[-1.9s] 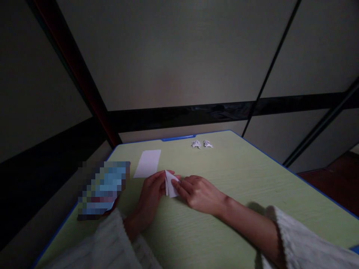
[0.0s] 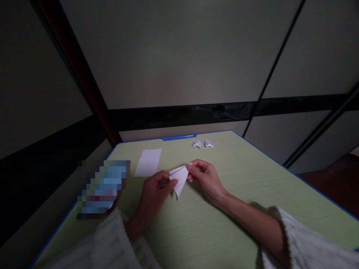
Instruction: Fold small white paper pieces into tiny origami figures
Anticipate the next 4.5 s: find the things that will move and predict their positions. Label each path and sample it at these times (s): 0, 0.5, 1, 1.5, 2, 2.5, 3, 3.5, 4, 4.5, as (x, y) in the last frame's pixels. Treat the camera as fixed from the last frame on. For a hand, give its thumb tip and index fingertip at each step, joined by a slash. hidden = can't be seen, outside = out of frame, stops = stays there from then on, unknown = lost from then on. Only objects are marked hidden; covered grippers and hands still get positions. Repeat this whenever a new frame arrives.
small folded white paper: (179, 179) (179, 185) (178, 185) (178, 185) (175, 183) (175, 183) (178, 181) (177, 181) (173, 184) (170, 185)
left hand: (178, 181)/(173, 184) (176, 184)/(172, 190) (175, 181)/(169, 186) (174, 180)/(171, 182) (172, 178)/(169, 179) (170, 175)/(174, 176) (174, 177)/(166, 162) (175, 177)/(175, 179) (169, 172)/(169, 182) (168, 173)/(168, 182)
right hand: (187, 165)/(188, 168) (183, 181)/(184, 182) (181, 178)/(184, 182) (181, 179)/(185, 182) (180, 177)/(184, 178) (184, 171)/(185, 178) (184, 176)/(189, 166) (178, 181)/(178, 180) (183, 187)/(171, 179) (179, 189)/(174, 184)

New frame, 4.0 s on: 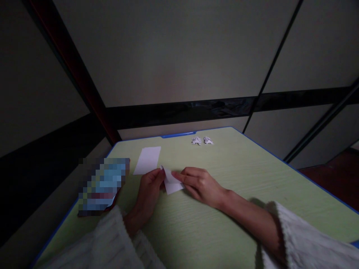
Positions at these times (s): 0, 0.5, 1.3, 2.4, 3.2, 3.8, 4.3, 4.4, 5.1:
small folded white paper: (172, 181) (170, 182) (170, 182) (170, 184) (175, 191) (177, 192) (176, 193) (175, 193) (174, 188)
left hand: (168, 169)/(168, 179) (167, 170)/(167, 179) (165, 168)/(172, 171) (166, 170)/(173, 171) (172, 173)/(179, 177) (173, 174)/(181, 177) (172, 174)/(180, 181) (172, 175)/(178, 183) (168, 171)/(165, 183)
right hand: (182, 183)/(170, 176) (179, 186)/(173, 181) (179, 185)/(177, 182) (176, 182)/(176, 181) (175, 185)/(184, 195) (175, 187)/(182, 195) (176, 187)/(186, 195) (176, 187)/(187, 195) (175, 188)/(178, 195)

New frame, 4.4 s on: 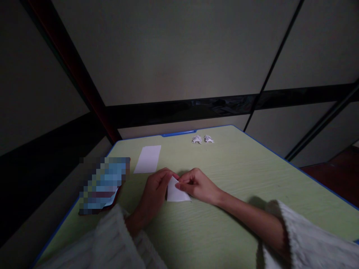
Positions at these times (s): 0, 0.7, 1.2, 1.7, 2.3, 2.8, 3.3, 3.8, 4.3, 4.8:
small folded white paper: (176, 191) (174, 187) (176, 183) (174, 179) (174, 184) (186, 178) (185, 184) (177, 175) stops
left hand: (172, 173)/(179, 181) (169, 169)/(166, 182) (171, 170)/(171, 179) (170, 170)/(175, 172) (167, 169)/(169, 175) (180, 180)/(177, 188) (186, 189)/(189, 203) (181, 180)/(185, 190) (184, 180)/(187, 193) (180, 176)/(180, 196)
right hand: (176, 186)/(187, 194) (175, 187)/(178, 193) (181, 184)/(181, 191) (183, 185)/(182, 188) (177, 182)/(178, 191) (181, 174)/(187, 173) (178, 181)/(181, 169) (179, 174)/(184, 173) (179, 177)/(181, 169) (178, 174)/(182, 179)

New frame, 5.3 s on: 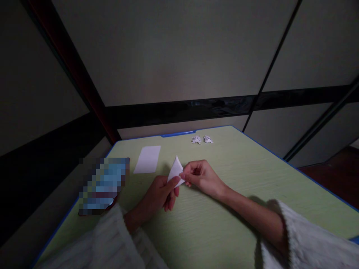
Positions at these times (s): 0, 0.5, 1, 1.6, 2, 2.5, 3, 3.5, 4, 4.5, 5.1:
small folded white paper: (176, 173) (184, 177) (187, 182) (184, 186) (186, 190) (208, 160) (189, 188) (195, 170) (186, 174) (178, 184) (179, 171)
left hand: (180, 177)/(177, 196) (184, 189)/(183, 205) (189, 187)/(185, 208) (181, 178)/(183, 197) (183, 183)/(178, 203) (177, 179)/(176, 194) (182, 183)/(178, 197) (178, 174)/(180, 174) (175, 174)/(175, 179) (170, 169)/(166, 182) (168, 170)/(166, 178)
right hand: (178, 177)/(184, 180) (172, 182)/(178, 188) (184, 163)/(186, 169) (180, 169)/(183, 181) (183, 166)/(191, 178) (208, 145)/(212, 154) (187, 163)/(196, 177) (200, 151)/(197, 159) (189, 159)/(187, 166) (180, 177)/(181, 185) (191, 161)/(192, 166)

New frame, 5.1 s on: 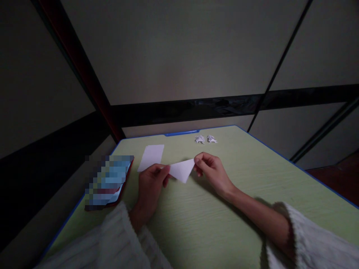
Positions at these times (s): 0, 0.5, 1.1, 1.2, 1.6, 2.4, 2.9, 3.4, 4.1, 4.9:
small folded white paper: (182, 170) (177, 172) (177, 172) (173, 169) (178, 176) (178, 175) (178, 177) (177, 180) (177, 183) (178, 188)
left hand: (172, 169)/(170, 177) (179, 174)/(177, 183) (178, 171)/(174, 164) (176, 169)/(171, 165) (182, 176)/(180, 174) (183, 183)/(183, 189) (185, 186)/(186, 190) (184, 187)/(185, 194) (186, 187)/(185, 197) (186, 194)/(184, 208)
right hand: (195, 160)/(195, 166) (183, 174)/(188, 180) (187, 174)/(183, 171) (185, 176)/(184, 170) (183, 178)/(187, 177) (186, 184)/(190, 190) (189, 187)/(191, 193) (190, 188)/(192, 196) (192, 189)/(193, 197) (195, 197)/(199, 203)

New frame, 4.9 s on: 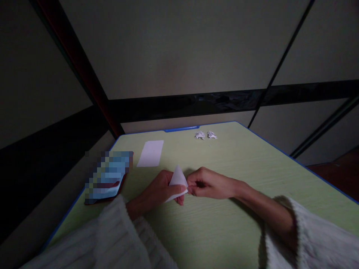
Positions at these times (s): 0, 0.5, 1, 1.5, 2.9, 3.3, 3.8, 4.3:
left hand: (185, 189)/(183, 202) (186, 187)/(184, 198) (187, 185)/(184, 195) (186, 186)/(183, 198) (186, 186)/(182, 199) (188, 184)/(182, 197) (187, 186)/(181, 202) (187, 183)/(185, 195)
right hand: (194, 192)/(199, 198) (193, 188)/(198, 194) (193, 190)/(195, 194) (191, 188)/(197, 191) (191, 191)/(197, 193) (190, 188)/(196, 191) (192, 190)/(198, 193) (191, 187)/(193, 192)

